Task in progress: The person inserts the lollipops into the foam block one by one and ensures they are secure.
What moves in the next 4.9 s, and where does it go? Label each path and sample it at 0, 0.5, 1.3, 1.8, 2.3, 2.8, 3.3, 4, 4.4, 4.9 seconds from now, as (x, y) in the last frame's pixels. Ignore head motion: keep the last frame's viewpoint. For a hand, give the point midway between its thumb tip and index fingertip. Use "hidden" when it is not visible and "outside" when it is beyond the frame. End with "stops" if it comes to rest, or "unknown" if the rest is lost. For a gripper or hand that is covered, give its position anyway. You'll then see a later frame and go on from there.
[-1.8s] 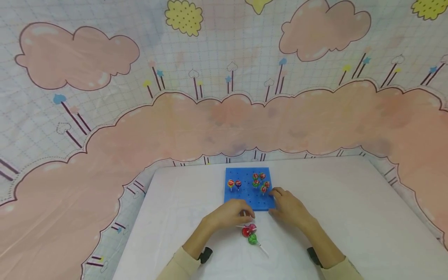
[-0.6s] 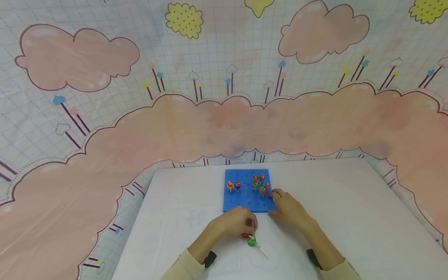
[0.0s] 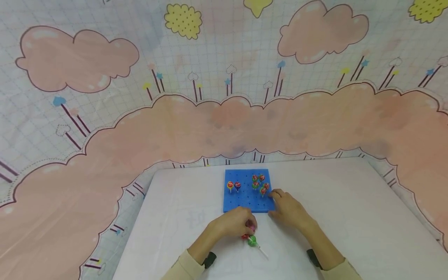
pink lollipop: (253, 229) (253, 225) (253, 225) (252, 220) (251, 216) (250, 213) (249, 210) (245, 208) (243, 202) (242, 197)
left hand: (250, 232) (251, 228) (251, 227) (249, 223) (248, 219) (248, 216) (246, 212) (242, 209) (241, 204) (239, 199)

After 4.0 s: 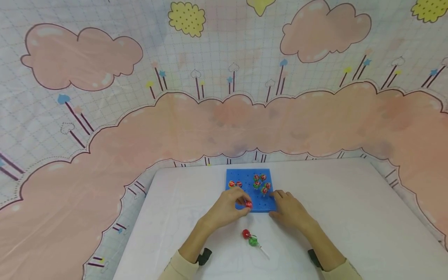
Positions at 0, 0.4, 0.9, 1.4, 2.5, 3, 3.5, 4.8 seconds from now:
pink lollipop: (249, 205) (246, 199) (245, 194) (242, 190) (243, 178) stops
left hand: (246, 206) (244, 201) (242, 196) (238, 190) (241, 179) stops

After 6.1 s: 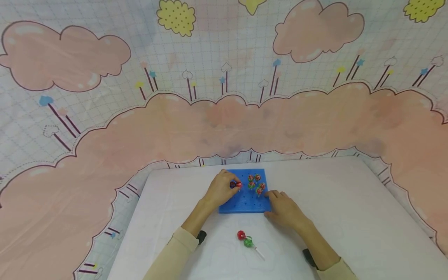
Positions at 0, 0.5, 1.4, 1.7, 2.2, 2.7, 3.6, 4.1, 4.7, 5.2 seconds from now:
red lollipop: (241, 235) (241, 235) (241, 235) (241, 235) (241, 234) (240, 234) (237, 224) (237, 220) (234, 212) (231, 203)
left hand: (236, 186) (235, 186) (241, 213) (243, 227) (241, 236) (239, 238) (235, 227) (236, 220) (231, 213) (229, 205)

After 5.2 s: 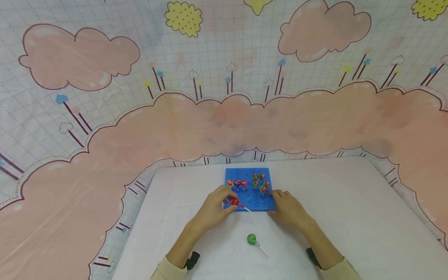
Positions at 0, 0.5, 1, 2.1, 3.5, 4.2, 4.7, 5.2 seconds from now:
red lollipop: (235, 201) (233, 193) (233, 189) (236, 186) stops
left hand: (233, 203) (231, 195) (230, 189) (234, 188) (236, 191) (235, 191) (236, 205) (240, 229)

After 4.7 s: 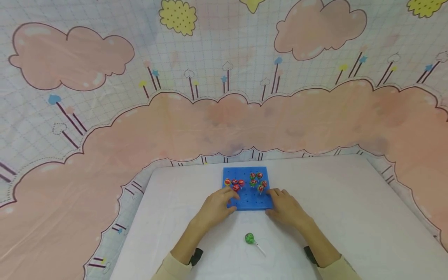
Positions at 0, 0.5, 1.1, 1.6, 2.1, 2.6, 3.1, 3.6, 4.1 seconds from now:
green lollipop: (249, 238) (249, 238) (249, 238) (250, 238) (250, 237) (249, 232) (238, 216) (231, 207) (227, 202)
left hand: (233, 204) (238, 228) (246, 241) (247, 241) (245, 239) (244, 232) (234, 216) (226, 208) (223, 203)

